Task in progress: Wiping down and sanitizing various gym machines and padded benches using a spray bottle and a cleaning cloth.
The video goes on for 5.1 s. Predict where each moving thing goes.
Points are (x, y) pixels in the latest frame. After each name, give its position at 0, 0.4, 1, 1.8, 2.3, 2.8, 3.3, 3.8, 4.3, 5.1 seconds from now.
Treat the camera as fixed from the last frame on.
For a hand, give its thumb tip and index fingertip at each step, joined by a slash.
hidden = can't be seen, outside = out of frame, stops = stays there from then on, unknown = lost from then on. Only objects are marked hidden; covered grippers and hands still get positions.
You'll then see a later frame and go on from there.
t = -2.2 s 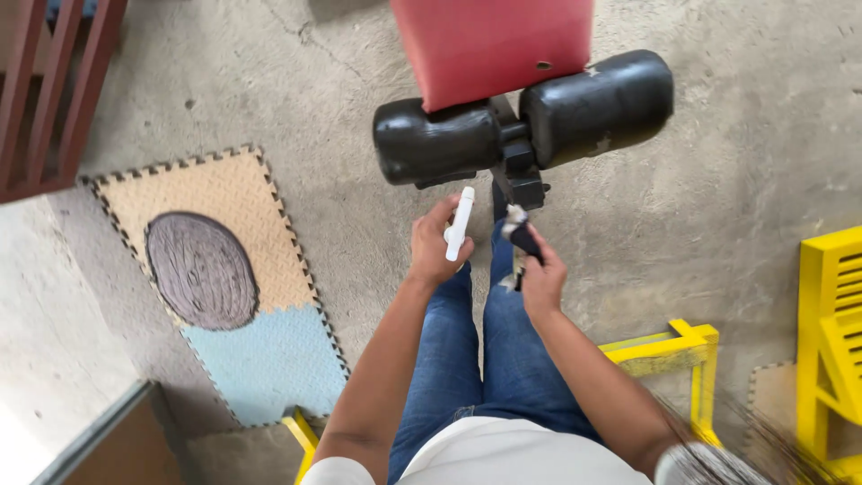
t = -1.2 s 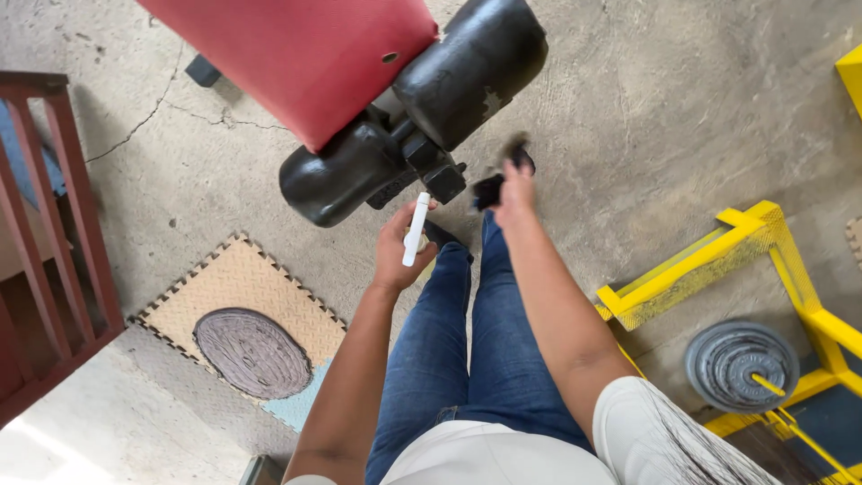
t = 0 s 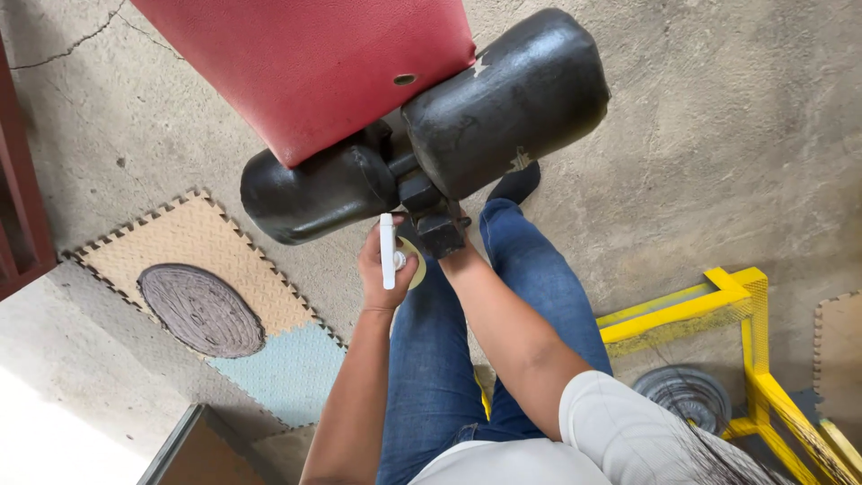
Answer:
spray bottle with white trigger and yellow liquid: (400, 259) (380, 276) (330, 299) (402, 293) (460, 276) (473, 275) (440, 255) (477, 262) (453, 392) outside
beige and black cleaning cloth: (457, 229) (456, 242) (419, 221) (485, 132) (508, 5) (577, 63) (537, 81) (561, 26) (520, 259) outside
left hand: (414, 256)/(400, 221) (394, 272)/(382, 232) (351, 293)/(326, 250) (432, 289)/(411, 242) (504, 271)/(475, 215) (517, 264)/(488, 216) (459, 241)/(424, 189) (498, 245)/(476, 181) (479, 380)/(461, 324) outside
right hand: (445, 190)/(422, 185) (462, 205)/(433, 200) (425, 264)/(407, 224) (448, 192)/(442, 147) (479, 45)/(501, 14) (552, 18)/(524, 42) (478, 101)/(556, 72) (557, 15)/(554, 23) (581, 240)/(524, 206) outside

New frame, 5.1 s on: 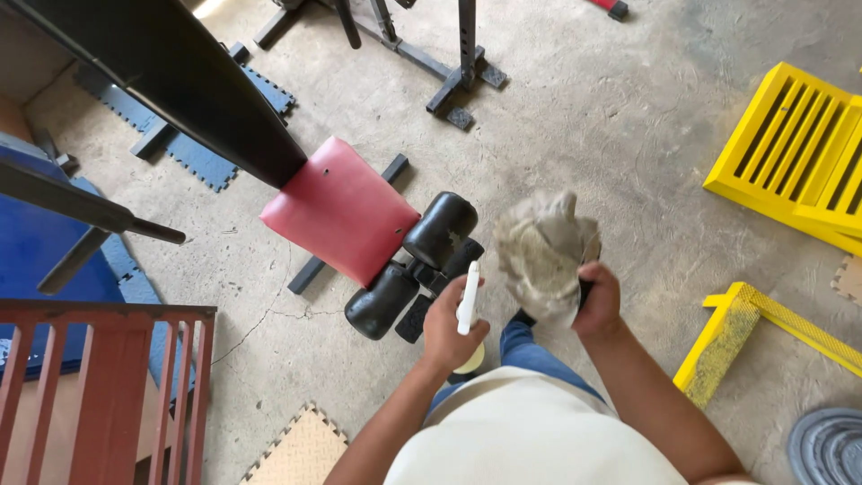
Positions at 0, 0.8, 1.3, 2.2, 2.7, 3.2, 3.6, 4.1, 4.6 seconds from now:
spray bottle with white trigger and yellow liquid: (467, 321) (593, 217) (606, 158) (477, 33) outside outside outside outside outside
beige and black cleaning cloth: (545, 256) (619, 143) (625, 92) outside outside outside outside outside outside
left hand: (482, 326)/(478, 280) (600, 234)/(595, 191) (612, 176)/(609, 140) (492, 34)/(465, 16) outside outside outside outside outside
right hand: (581, 268)/(548, 238) (659, 121)/(617, 117) (670, 72)/(630, 73) outside outside outside outside outside outside

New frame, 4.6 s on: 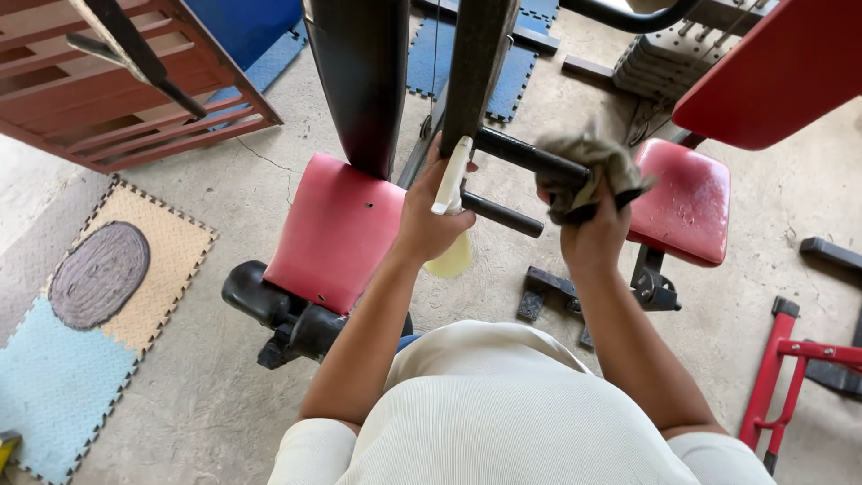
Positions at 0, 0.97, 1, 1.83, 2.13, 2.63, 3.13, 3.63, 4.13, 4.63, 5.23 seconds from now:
spray bottle with white trigger and yellow liquid: (450, 213) (419, 209) (418, 208) (357, 208) (362, 209) (361, 208) (407, 221) (449, 237) (444, 233) (412, 219) (343, 203)
beige and black cleaning cloth: (589, 172) (514, 212) (516, 212) (449, 92) (452, 84) (458, 70) (490, 64) (522, 59) (554, 54) hidden hidden
left hand: (471, 215)/(472, 166) (434, 218)/(450, 174) (435, 218)/(451, 174) (375, 218)/(382, 165) (383, 224)/(395, 168) (382, 220)/(391, 162) (430, 233)/(434, 174) (473, 241)/(469, 188) (466, 234)/(450, 185) (434, 225)/(421, 176) (364, 215)/(362, 162)
right hand: (604, 180)/(596, 156) (499, 220)/(512, 208) (505, 220)/(516, 207) (448, 95)/(442, 51) (502, 34)/(518, 20) (437, 100)/(463, 46) outside outside (532, 37)/(512, 48) (472, 118)/(502, 83) (427, 101)/(421, 53)

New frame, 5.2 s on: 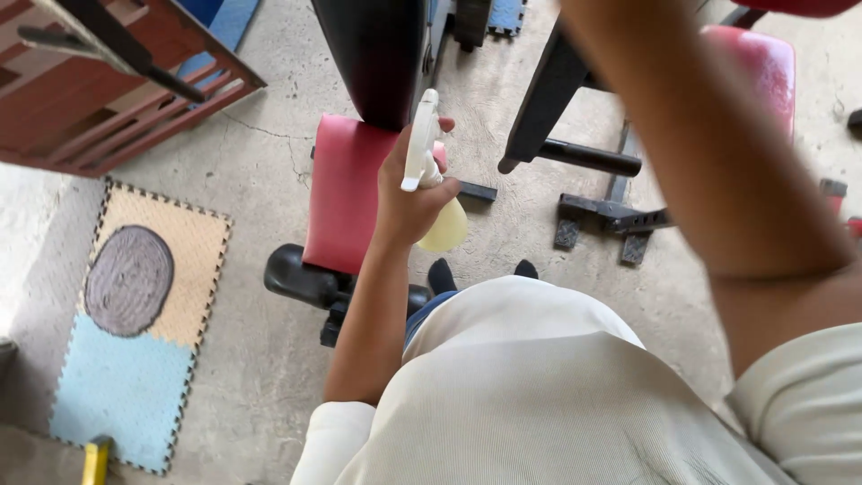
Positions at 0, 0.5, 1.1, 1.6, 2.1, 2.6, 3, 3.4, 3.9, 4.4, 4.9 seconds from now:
spray bottle with white trigger and yellow liquid: (431, 175) (421, 160) (462, 161) (472, 167) (495, 185) (500, 189) (490, 202) (451, 201) (479, 201) (514, 205) (570, 215)
beige and black cleaning cloth: hidden (540, 59) (593, 159) (525, 197) (518, 174) (509, 190) (509, 190) (532, 181) (599, 151) (591, 152) (781, 65)
left hand: (456, 184)/(446, 122) (442, 169)/(440, 110) (478, 175)/(493, 116) (490, 183)/(508, 122) (515, 188)/(520, 137) (522, 195)/(514, 141) (511, 206)/(505, 144) (471, 205)/(470, 150) (501, 219)/(514, 159) (531, 224)/(557, 169) (590, 229)/(611, 167)
right hand: (519, 27)/outside (503, 91)/(513, 52) (566, 171)/(573, 164) (520, 207)/(540, 179) (486, 171)/(490, 161) (489, 181)/(481, 151) (513, 173)/(499, 167) (554, 176)/(536, 163) (581, 180)/(592, 156) (566, 172)/(596, 160) (705, 112)/(731, 78)

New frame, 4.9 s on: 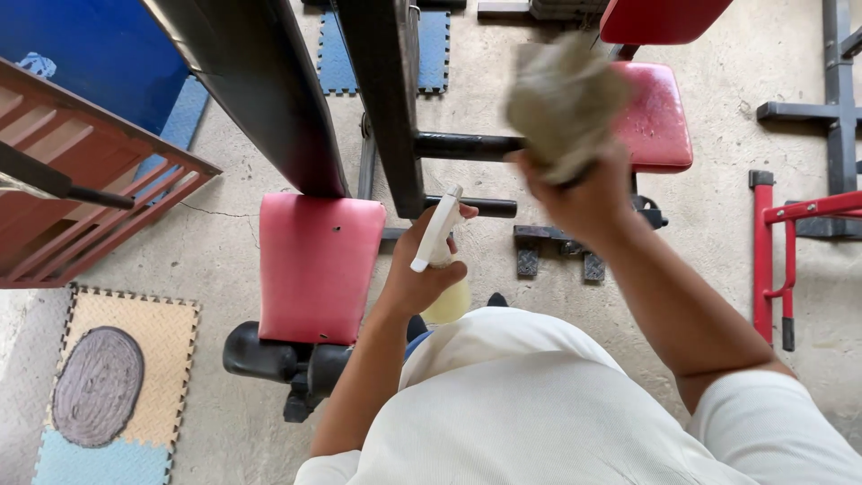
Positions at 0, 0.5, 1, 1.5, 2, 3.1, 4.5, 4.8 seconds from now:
spray bottle with white trigger and yellow liquid: (440, 259) (466, 260) (478, 238) (493, 228) (585, 192) outside outside outside
beige and black cleaning cloth: (566, 108) (447, 149) (509, 115) (553, 106) (643, 92) outside outside outside
left hand: (462, 269)/(466, 211) (485, 266)/(482, 211) (496, 252)/(509, 198) (509, 244)/(526, 189) (605, 206)/(621, 150) outside outside outside
right hand: (521, 153)/(535, 123) (467, 169)/(465, 116) (501, 125)/(507, 125) (544, 131)/(539, 122) (663, 82)/(646, 76) outside outside outside

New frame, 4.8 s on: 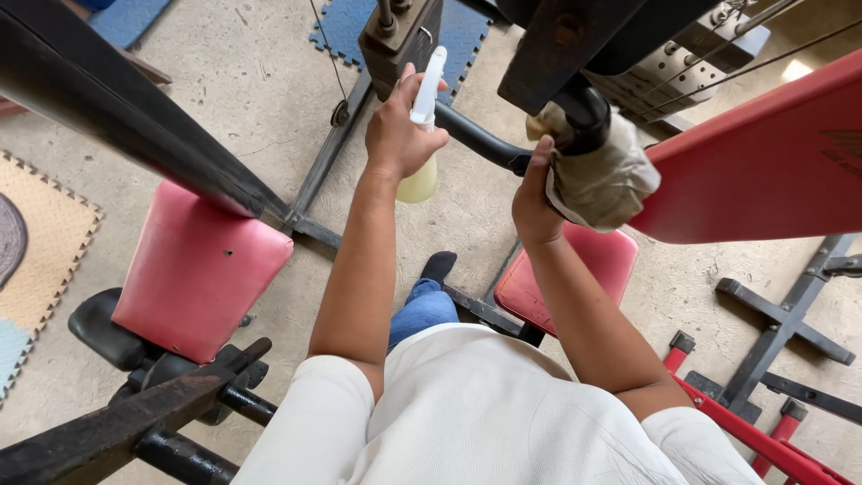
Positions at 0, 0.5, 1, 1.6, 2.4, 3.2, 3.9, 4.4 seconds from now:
spray bottle with white trigger and yellow liquid: (422, 129) (415, 121) (389, 110) (347, 105) (427, 120) (475, 166) (467, 133) (478, 191)
beige and black cleaning cloth: (597, 170) (475, 131) (505, 154) (397, 104) (484, 145) (591, 153) (586, 173) (509, 56)
left hand: (438, 138)/(441, 86) (436, 128)/(439, 83) (406, 122)/(422, 70) (366, 116)/(373, 59) (446, 138)/(471, 77) (506, 158)/(503, 113) (489, 131)/(472, 79) (512, 147)/(506, 105)
right hand: (538, 149)/(544, 134) (489, 136)/(478, 119) (463, 179)/(461, 169) (431, 108)/(434, 74) (489, 166)/(471, 138) (525, 159)/(532, 153) (548, 185)/(637, 110) (503, 65)/(486, 23)

